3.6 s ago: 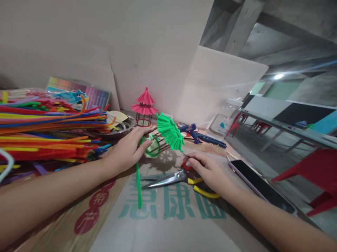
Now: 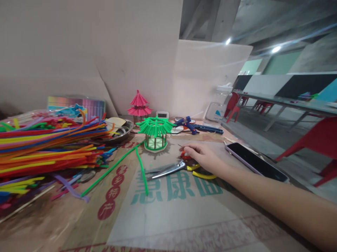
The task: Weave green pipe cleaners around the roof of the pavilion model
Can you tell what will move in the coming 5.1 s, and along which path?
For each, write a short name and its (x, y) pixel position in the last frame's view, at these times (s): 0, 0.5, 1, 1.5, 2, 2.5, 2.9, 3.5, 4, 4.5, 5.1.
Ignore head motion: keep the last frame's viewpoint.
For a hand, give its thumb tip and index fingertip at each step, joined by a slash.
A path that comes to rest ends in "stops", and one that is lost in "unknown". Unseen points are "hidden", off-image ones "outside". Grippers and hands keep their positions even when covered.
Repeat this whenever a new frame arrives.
green pavilion model: (155, 134) (155, 134) (155, 134) (155, 134) (156, 138) (154, 139) (156, 137) (152, 138) (149, 140) stops

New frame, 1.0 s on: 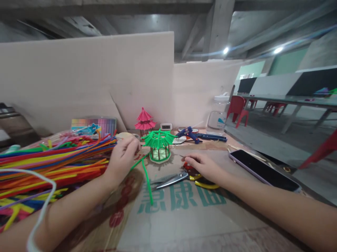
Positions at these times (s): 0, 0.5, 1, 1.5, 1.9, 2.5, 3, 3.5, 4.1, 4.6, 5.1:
green pavilion model: (160, 145) (160, 145) (159, 151) (157, 153) (159, 150) (155, 151) (153, 154) stops
left hand: (138, 143)/(140, 148) (155, 158)/(155, 156) (162, 160)/(158, 159) (166, 163)/(159, 165) (162, 160)/(157, 157) (156, 153)/(154, 146) (157, 155)/(153, 147) stops

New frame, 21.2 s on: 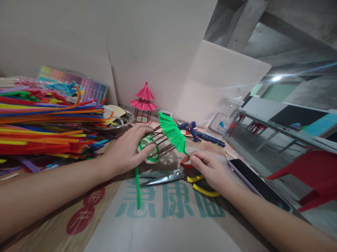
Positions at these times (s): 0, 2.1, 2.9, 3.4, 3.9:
right hand: (188, 157)/(185, 164) (180, 168)/(177, 168) (189, 165)/(183, 162) (188, 162)/(183, 161) (188, 161)/(182, 164)

